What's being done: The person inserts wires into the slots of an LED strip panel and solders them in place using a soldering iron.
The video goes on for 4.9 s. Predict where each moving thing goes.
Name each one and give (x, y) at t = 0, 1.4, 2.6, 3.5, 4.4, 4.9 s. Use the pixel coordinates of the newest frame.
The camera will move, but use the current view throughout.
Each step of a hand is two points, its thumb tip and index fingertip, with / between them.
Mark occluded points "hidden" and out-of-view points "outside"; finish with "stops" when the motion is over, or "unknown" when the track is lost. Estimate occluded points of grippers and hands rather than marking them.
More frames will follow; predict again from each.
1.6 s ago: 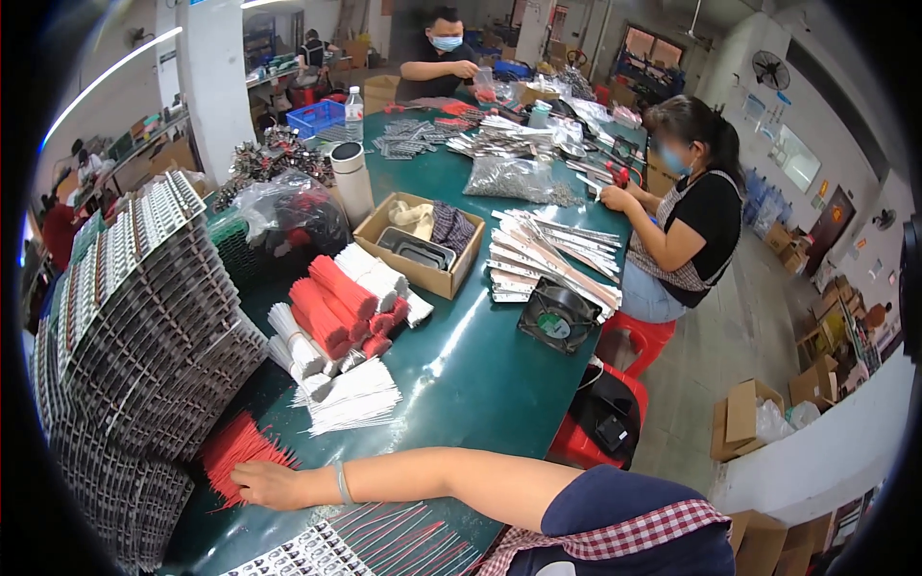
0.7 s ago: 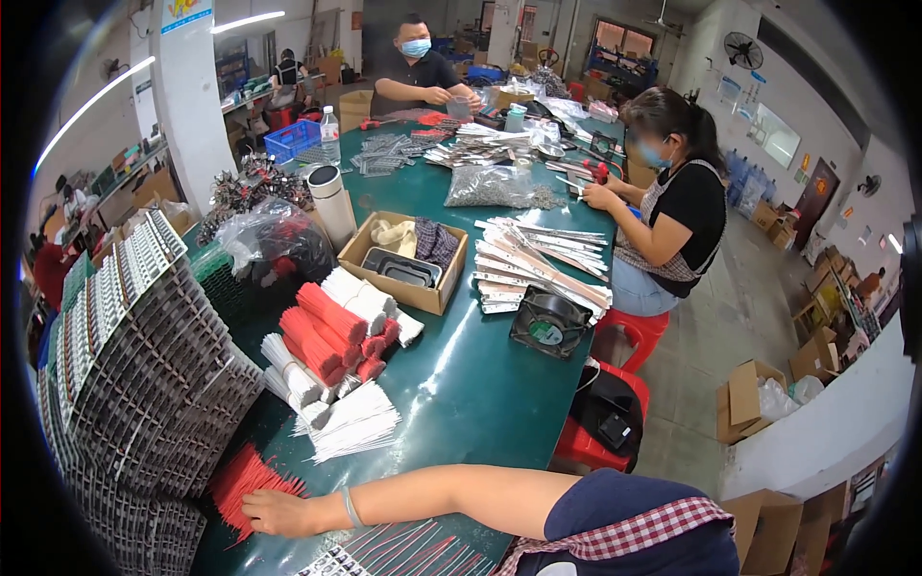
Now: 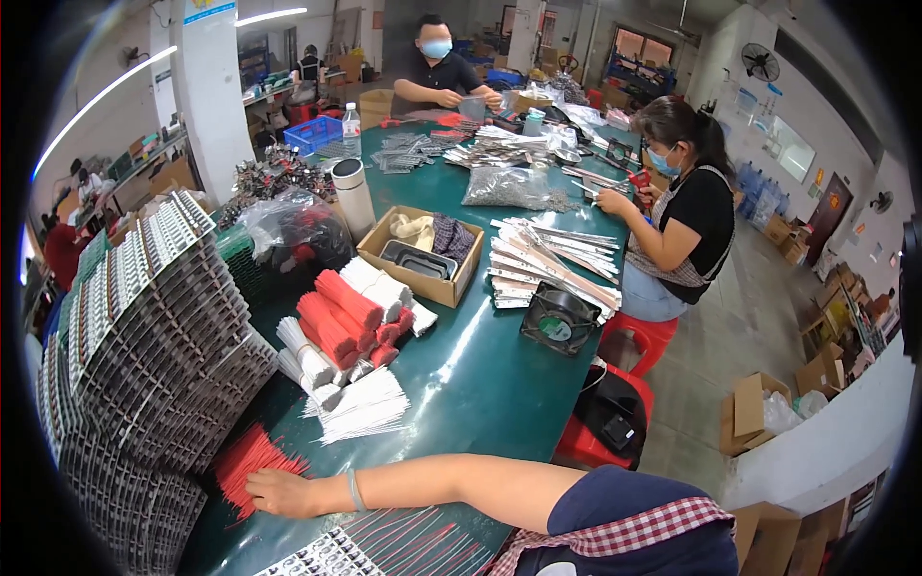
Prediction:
small bunch of red wires: hidden hidden hidden hidden (293, 453) (330, 467)
right hand: (267, 509)/(269, 503) (268, 507)/(269, 501) (262, 507)/(259, 501) (265, 509)/(266, 503) (310, 519)/(303, 514) (332, 523)/(322, 523)

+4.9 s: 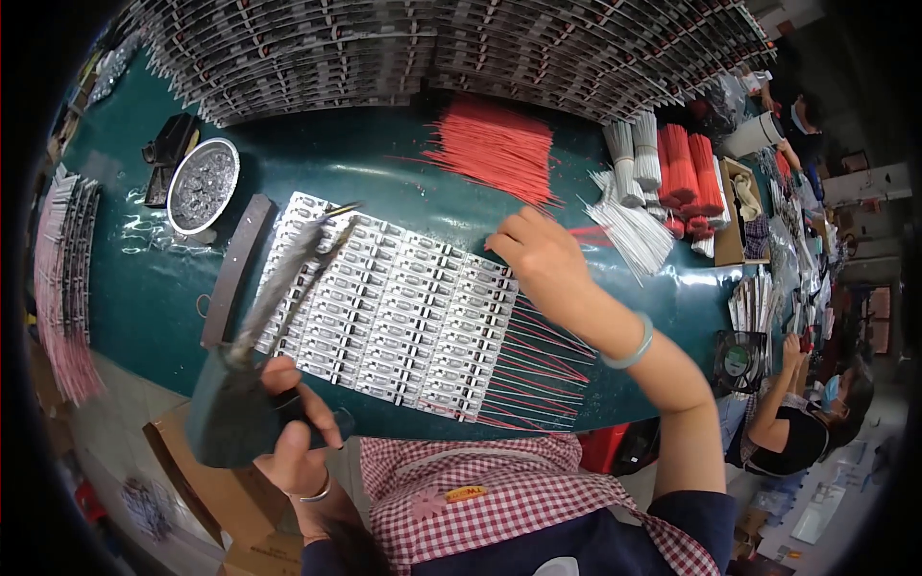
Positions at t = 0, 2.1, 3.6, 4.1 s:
dark green soldering gun: (235, 386) (389, 344) (293, 345) (389, 354)
small bunch of red wires: (583, 233) (557, 279) (558, 283) (556, 290)
left hand: (291, 429)/(273, 366) (413, 384)/(397, 359) (346, 377)/(313, 347) (411, 397)/(392, 370)
right hand: (505, 261)/(497, 251) (486, 285)/(477, 257) (487, 284)/(482, 260) (482, 291)/(474, 268)

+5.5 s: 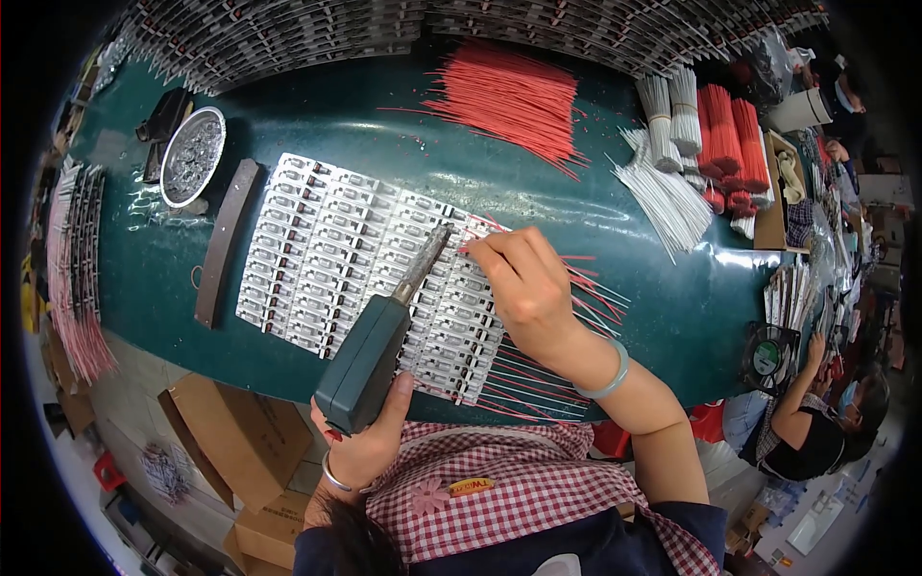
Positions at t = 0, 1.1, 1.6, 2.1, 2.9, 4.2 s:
dark green soldering gun: (375, 337) (377, 347) (372, 351) (383, 355) (371, 361) (371, 362)
small bunch of red wires: (571, 266) (567, 267) (567, 282) (567, 290) stops
left hand: (402, 383)/(384, 350) (402, 388)/(390, 371) (397, 395)/(377, 360) (406, 392)/(391, 369) (394, 404)/(376, 372) (402, 402)/(388, 389)

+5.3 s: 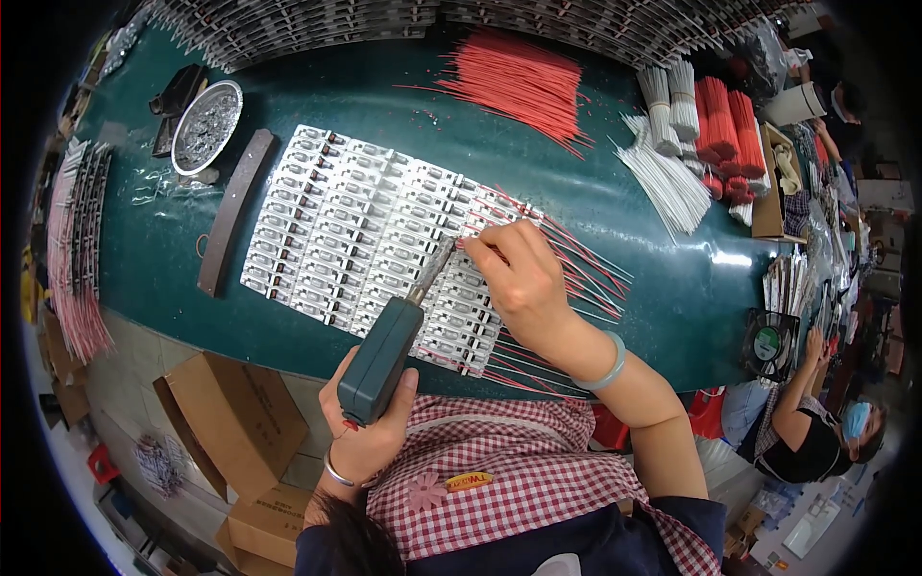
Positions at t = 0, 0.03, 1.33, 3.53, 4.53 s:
dark green soldering gun: (390, 334) (391, 334) (376, 343) (371, 353) (380, 354)
small bunch of red wires: (569, 269) (569, 269) (569, 276) (565, 281) (564, 302)
left hand: (411, 373)/(396, 361) (411, 373)/(396, 361) (403, 382)/(391, 375) (401, 391)/(392, 384) (402, 397)/(385, 369)
right hand: (485, 269)/(473, 242) (485, 269)/(473, 242) (484, 271)/(473, 246) (480, 275)/(469, 252) (479, 287)/(467, 265)

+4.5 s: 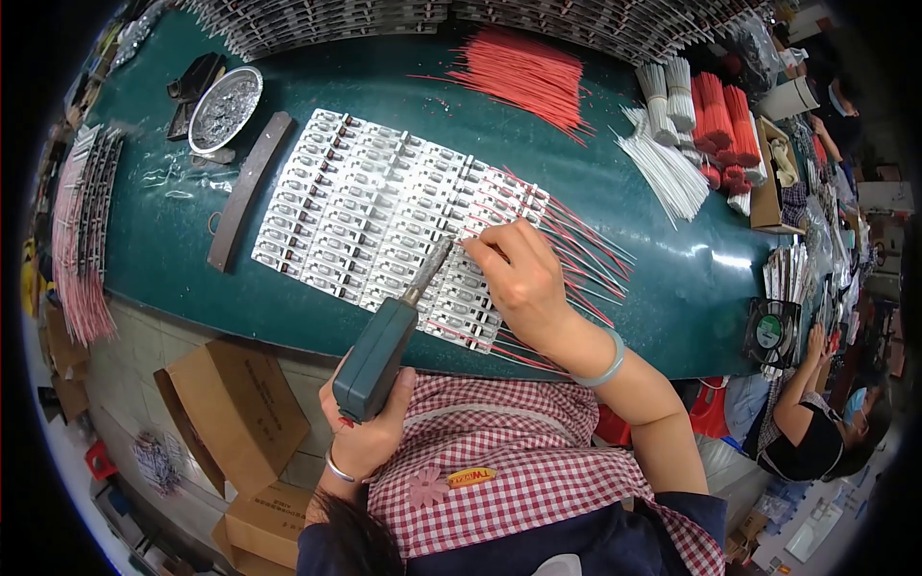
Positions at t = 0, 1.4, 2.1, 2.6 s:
dark green soldering gun: (386, 333) (382, 347) (368, 350) (359, 345)
left hand: (407, 377)/(390, 348) (404, 387)/(388, 355) (392, 387)/(380, 362) (389, 383)/(370, 354)
right hand: (486, 267)/(475, 245) (481, 276)/(471, 259) (482, 274)/(471, 255) (514, 166)/(522, 163)

